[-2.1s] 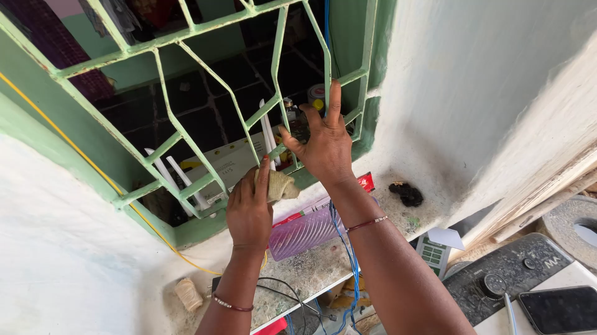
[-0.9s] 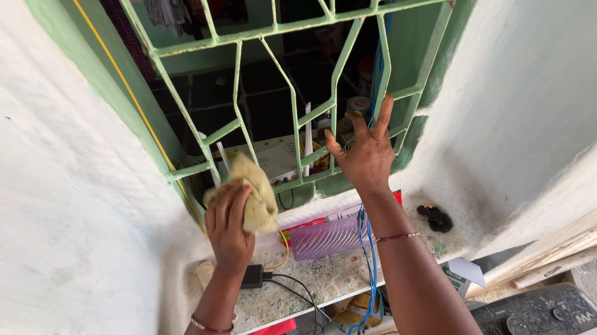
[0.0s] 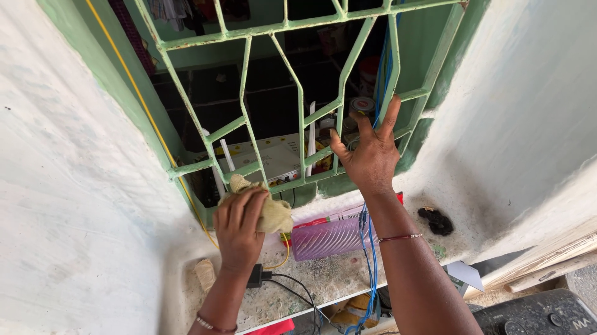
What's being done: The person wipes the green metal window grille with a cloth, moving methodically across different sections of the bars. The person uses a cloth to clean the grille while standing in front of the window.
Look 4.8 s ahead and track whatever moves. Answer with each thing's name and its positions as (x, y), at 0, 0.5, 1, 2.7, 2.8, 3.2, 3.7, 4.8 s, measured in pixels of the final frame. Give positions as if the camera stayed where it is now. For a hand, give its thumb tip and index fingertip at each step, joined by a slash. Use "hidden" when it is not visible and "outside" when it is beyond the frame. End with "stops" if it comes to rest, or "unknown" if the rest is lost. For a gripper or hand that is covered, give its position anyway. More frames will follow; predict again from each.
olive-beige cleaning cloth: (265, 207) (273, 206) (277, 240) (371, 156) (382, 148) (369, 150) (372, 140) (342, 157)
left hand: (263, 204)/(259, 186) (257, 211)/(259, 182) (280, 249)/(267, 223) unknown
right hand: (329, 133)/(356, 115) (330, 134)/(356, 116) (330, 137)/(357, 117) (370, 165)/(382, 150) (376, 161)/(391, 143) (365, 164)/(373, 147) (352, 148)/(370, 144) (338, 174)/(346, 159)

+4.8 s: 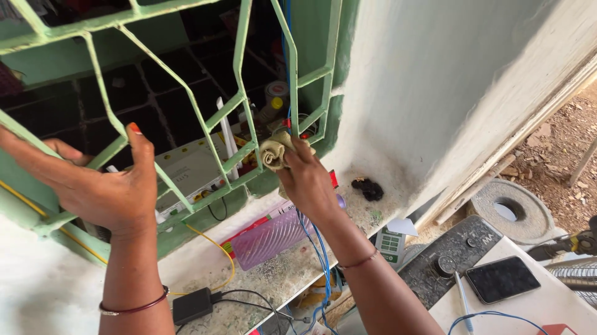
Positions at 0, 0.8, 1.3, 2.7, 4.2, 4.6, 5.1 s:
olive-beige cleaning cloth: (277, 152) (292, 143) (240, 129) (259, 131) (307, 264) (335, 151) (301, 89)
left hand: (131, 149)/(24, 149) (142, 144)/(22, 143) (142, 138)/(12, 134) (152, 137)/(42, 126) (73, 159)/(86, 155) (57, 156)/(73, 155) (64, 161)/(70, 160)
right hand: (278, 170)/(282, 153) (292, 153)/(295, 142) (258, 104)/(247, 127) (277, 116)/(262, 135) (339, 247)/(315, 236) (360, 153)/(353, 131) (311, 106)/(306, 91)

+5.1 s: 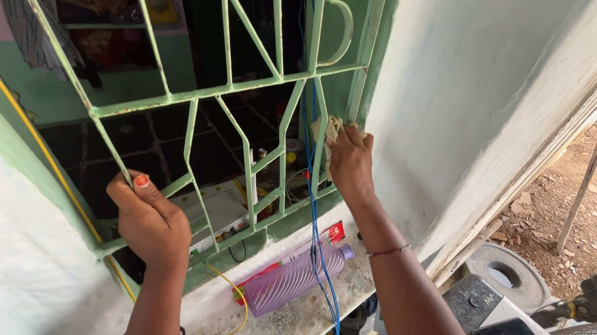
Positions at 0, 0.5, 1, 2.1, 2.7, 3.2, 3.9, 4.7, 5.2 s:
olive-beige cleaning cloth: (329, 132) (359, 85) (351, 156) (268, 183) (493, 244) (377, 202) (335, 175) (277, 145) (275, 171)
left hand: (142, 177)/(141, 177) (144, 176)/(142, 178) (146, 175)/(144, 177) (151, 176)/(135, 170) (374, 211)/(378, 206) (174, 174)/(169, 170) (169, 177)/(162, 175) (162, 182)/(155, 180) (163, 185)/(154, 179)
right hand: (337, 147)/(334, 134) (366, 104)/(358, 84) (360, 162)/(354, 146) (277, 214)/(258, 189) (492, 266)/(500, 246) (377, 205)/(379, 196) (339, 193)/(333, 175) (284, 163)/(278, 135) (274, 186)/(273, 172)

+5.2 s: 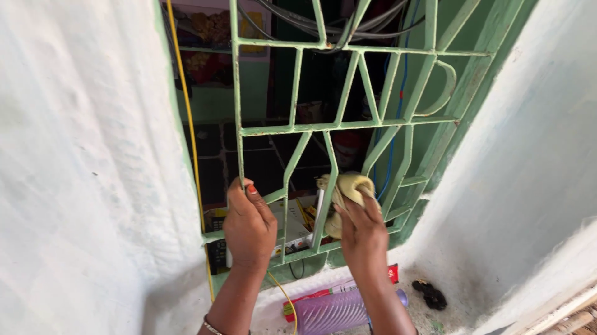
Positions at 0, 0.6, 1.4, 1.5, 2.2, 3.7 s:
olive-beige cleaning cloth: (345, 195) (284, 159) (343, 245) (349, 231) (331, 247) (352, 263)
left hand: (252, 188)/(246, 181) (260, 212)/(238, 171) (255, 183)/(253, 178) (254, 183)/(254, 182) (253, 182)/(251, 180) (255, 178)/(253, 177)
right hand: (341, 209)/(343, 196) (277, 190)/(264, 163) (334, 254)/(332, 232) (348, 239)/(354, 216) (335, 255)/(340, 235) (356, 264)/(359, 246)

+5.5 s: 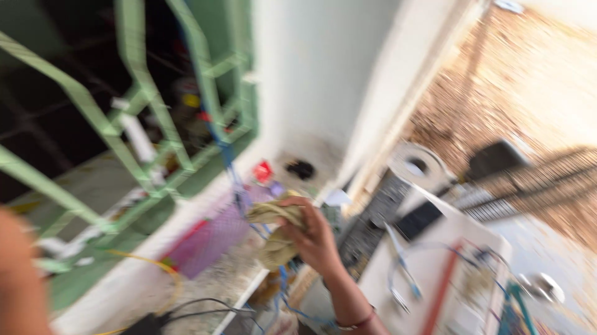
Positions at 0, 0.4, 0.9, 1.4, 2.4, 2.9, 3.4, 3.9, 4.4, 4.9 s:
olive-beige cleaning cloth: (277, 226) (281, 260) (302, 273) (305, 259) (192, 177) (209, 238) (137, 212) (62, 235) outside outside
right hand: (280, 223)/(283, 205) (280, 258)/(283, 238) (300, 284)/(305, 251) (301, 265)/(304, 240) (191, 192)/(194, 176) (208, 228)/(206, 212) (146, 219)/(144, 188) (125, 165)/(106, 157) (96, 85)/(111, 83) (83, 106)/(116, 124)

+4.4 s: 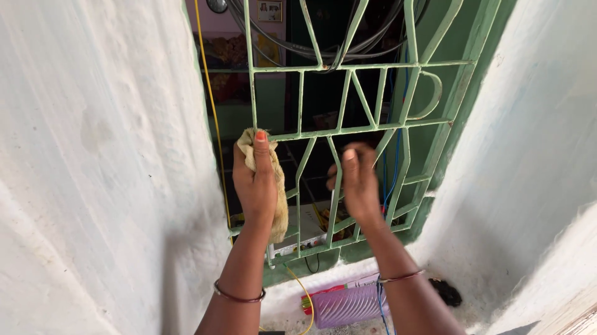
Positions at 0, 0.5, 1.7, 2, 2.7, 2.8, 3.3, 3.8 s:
olive-beige cleaning cloth: (265, 177) (265, 194) (281, 205) (279, 238) (271, 246) (273, 248) (275, 282) (290, 255)
left hand: (260, 143)/(265, 139) (269, 176)/(270, 168) (297, 214)/(291, 185) (296, 240)/(292, 215) (291, 254)/(288, 228) (290, 262)/(287, 236) (266, 269)/(263, 252) (262, 263)/(284, 240)
right hand: (350, 156)/(349, 155) (333, 162)/(337, 175) (334, 162)/(337, 170) (333, 161)/(336, 170) (333, 162)/(336, 168) (333, 162)/(336, 168) (331, 163)/(334, 166) (303, 271)/(305, 245)

